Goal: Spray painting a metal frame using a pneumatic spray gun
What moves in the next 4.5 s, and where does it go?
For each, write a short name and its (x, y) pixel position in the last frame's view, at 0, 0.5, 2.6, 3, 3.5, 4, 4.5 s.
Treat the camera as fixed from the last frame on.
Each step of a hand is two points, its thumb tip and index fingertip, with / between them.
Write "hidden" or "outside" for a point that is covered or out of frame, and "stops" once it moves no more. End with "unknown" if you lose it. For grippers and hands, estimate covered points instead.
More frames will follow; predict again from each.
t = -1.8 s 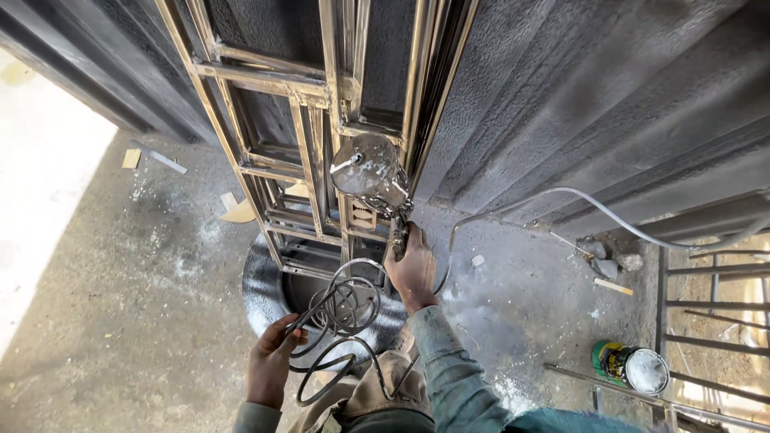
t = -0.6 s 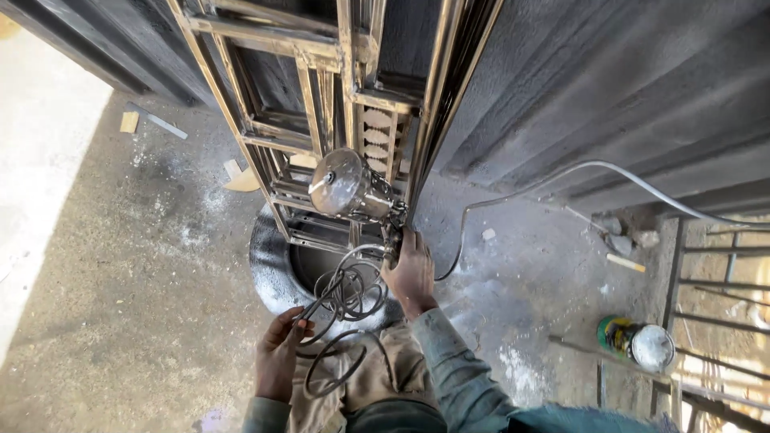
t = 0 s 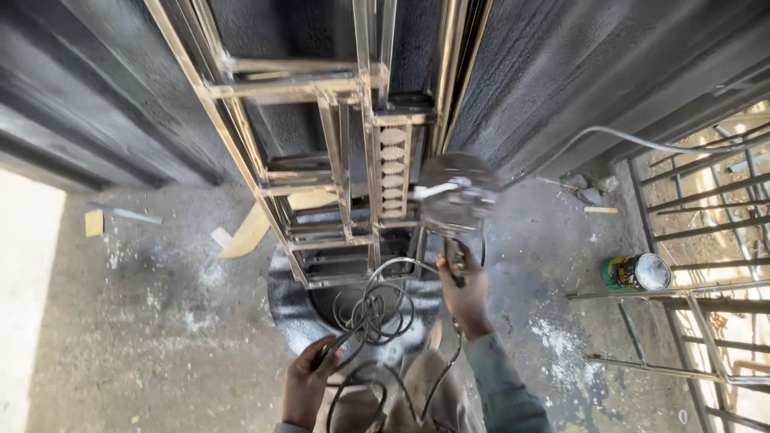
metal spray gun with paint cup: (455, 214) (508, 198) outside (479, 34) (440, 99) (433, 44) outside
coiled black air hose: (373, 319) (358, 293) (311, 190) (293, 176) (286, 172) (284, 167) (270, 162)
left hand: (339, 350)/(335, 340) (338, 321)/(332, 312) (275, 191)/(293, 188) (265, 178)/(281, 170) (258, 168)/(276, 168) (259, 166)/(275, 165) (253, 151)/(272, 152)
right hand: (441, 262)/(447, 243) (468, 250)/(462, 242) outside/(462, 31) (387, 77)/(444, 111) (376, 113)/(392, 129) (367, 73)/(387, 86) outside

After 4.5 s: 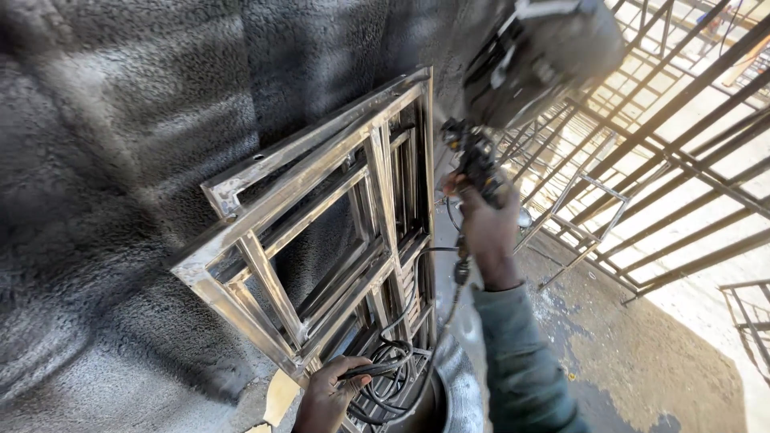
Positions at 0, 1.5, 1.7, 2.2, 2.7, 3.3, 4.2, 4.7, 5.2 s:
metal spray gun with paint cup: (499, 108) (471, 75) (423, 89) (286, 169) (351, 133) (479, 80) (426, 154) (333, 240) (405, 117)
coiled black air hose: (387, 370) (397, 362) (399, 364) (404, 360) (399, 362) (403, 357) (394, 367) (399, 370) (406, 360)
left hand: (371, 376)/(372, 363) (376, 356)/(379, 343) (377, 356)/(380, 345) (387, 360)/(390, 347) (385, 357)/(386, 343) (387, 353)/(388, 343) (378, 362)/(379, 351) (388, 366)/(388, 352) (386, 365)/(388, 352)
right hand: (459, 180)/(462, 170) (478, 166)/(468, 167) (454, 192)/(445, 199) (374, 279)/(375, 279) (406, 235)/(398, 221) (480, 157)/(473, 163) (433, 252)/(417, 258) (367, 339)/(366, 335) (442, 217)/(414, 219)

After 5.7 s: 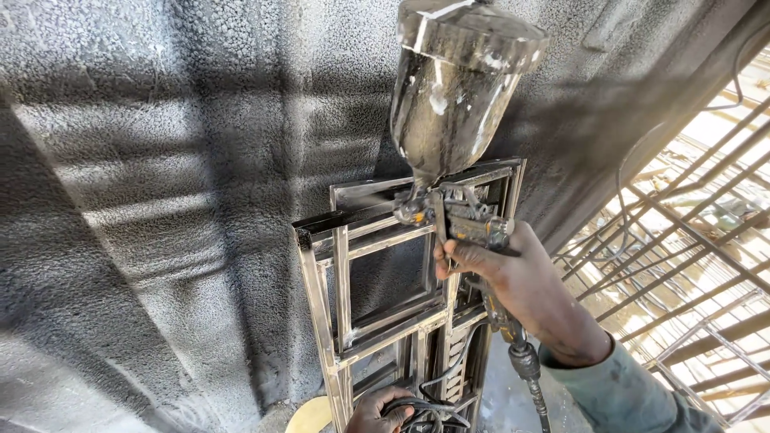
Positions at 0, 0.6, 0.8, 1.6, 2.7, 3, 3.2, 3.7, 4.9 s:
metal spray gun with paint cup: (443, 168) (504, 150) (525, 134) (570, 107) (460, 190) (482, 185) (482, 186) (428, 204) (513, 191)
coiled black air hose: (433, 415) (427, 411) (428, 409) (420, 405) (410, 425) (414, 426) (413, 427) (419, 421) outside
left hand: (410, 408)/(415, 398) (412, 402)/(415, 394) (411, 400)/(414, 388) (403, 399)/(402, 383) (400, 403)/(406, 393) (402, 404)/(408, 396) stops
right hand: (455, 257)/(443, 255) (493, 213)/(491, 211) (516, 193)/(512, 199) (558, 164)/(553, 169) (474, 254)/(470, 259) (488, 244)/(485, 248) (487, 249)/(492, 262) (444, 276)/(448, 276) (506, 242)/(501, 249)

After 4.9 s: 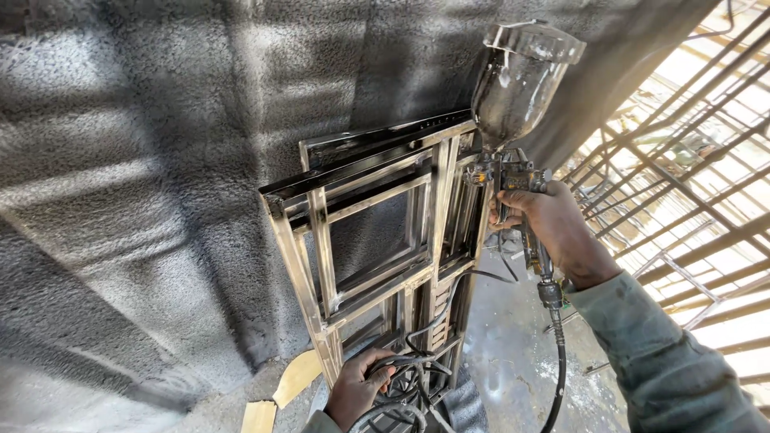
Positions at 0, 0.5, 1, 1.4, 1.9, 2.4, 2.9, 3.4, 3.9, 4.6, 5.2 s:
metal spray gun with paint cup: (505, 138) (541, 129) (530, 135) (540, 138) (489, 143) (429, 152) (468, 144) (463, 147) (415, 169) (404, 174) (461, 157)
right hand: (497, 194)/(492, 202) (527, 175)/(522, 177) (519, 192)/(518, 190) (525, 190)/(519, 193) (482, 209)/(475, 210) (438, 229)/(434, 224) (454, 202)/(457, 208) (447, 207)/(448, 217) (419, 251)/(403, 232) (402, 250)/(398, 253) (444, 215)/(443, 229)

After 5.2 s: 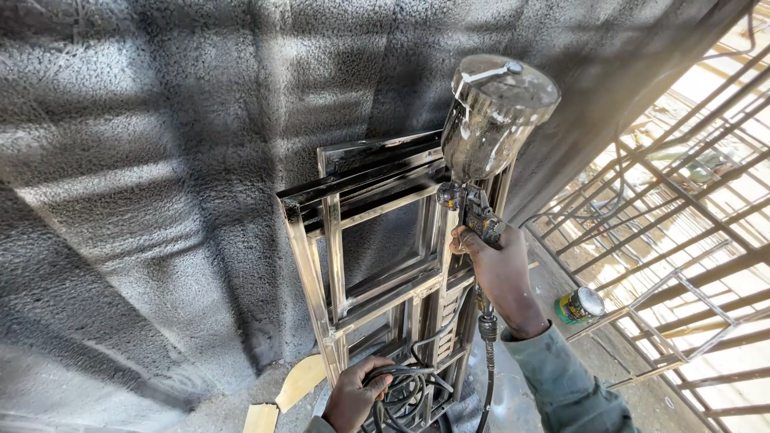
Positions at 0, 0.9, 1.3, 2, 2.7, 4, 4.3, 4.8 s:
metal spray gun with paint cup: (476, 168) (526, 165) (550, 153) (555, 136) (572, 153) (502, 266) (537, 222) (563, 193)
right hand: (458, 226)/(456, 239) (503, 214)/(500, 217) (518, 201)/(516, 198) (530, 183)/(525, 182) (535, 205)/(535, 204) (484, 309)/(485, 310) (510, 268)/(503, 267) (518, 251)/(530, 234)

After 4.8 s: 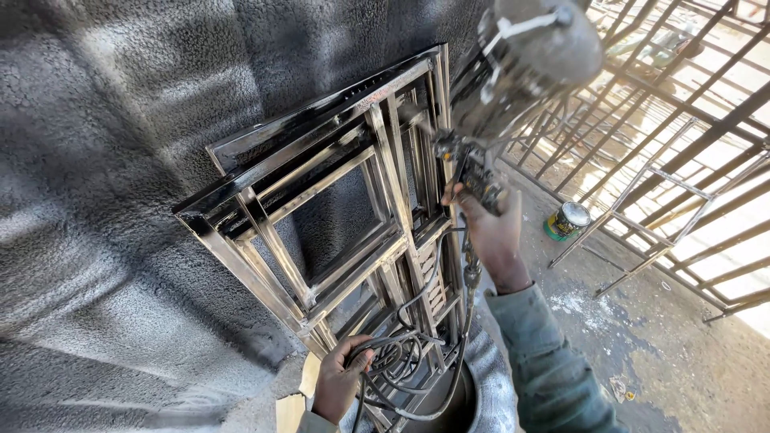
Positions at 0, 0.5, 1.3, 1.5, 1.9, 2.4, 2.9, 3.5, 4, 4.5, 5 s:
metal spray gun with paint cup: (491, 120) (477, 136) (461, 214) (458, 234) (463, 206) (489, 126) (487, 185) (436, 238) (328, 202) (328, 218) (362, 253)
coiled black air hose: (392, 358) (394, 360) (394, 362) (393, 362) (395, 360) (390, 363) (392, 362) (394, 364) (388, 365) (386, 364) (389, 374)
left hand: (371, 352)/(373, 340) (370, 355)/(373, 342) (373, 356)/(376, 345) (372, 356)/(374, 343) (374, 356)/(377, 344) (372, 356)/(374, 344) (372, 355)/(376, 345) (373, 358)/(376, 346) (363, 363)/(365, 350) (366, 363)/(368, 349) (370, 368)/(372, 356)
right hand: (460, 193)/(470, 172) (440, 200)/(436, 196) (447, 279)/(475, 259) (447, 294)/(473, 282) (443, 266)/(445, 255) (453, 211)/(478, 200) (464, 247)/(460, 251) (437, 307)/(440, 286) (374, 283)/(387, 228) (383, 290)/(390, 234) (397, 321)/(411, 268)

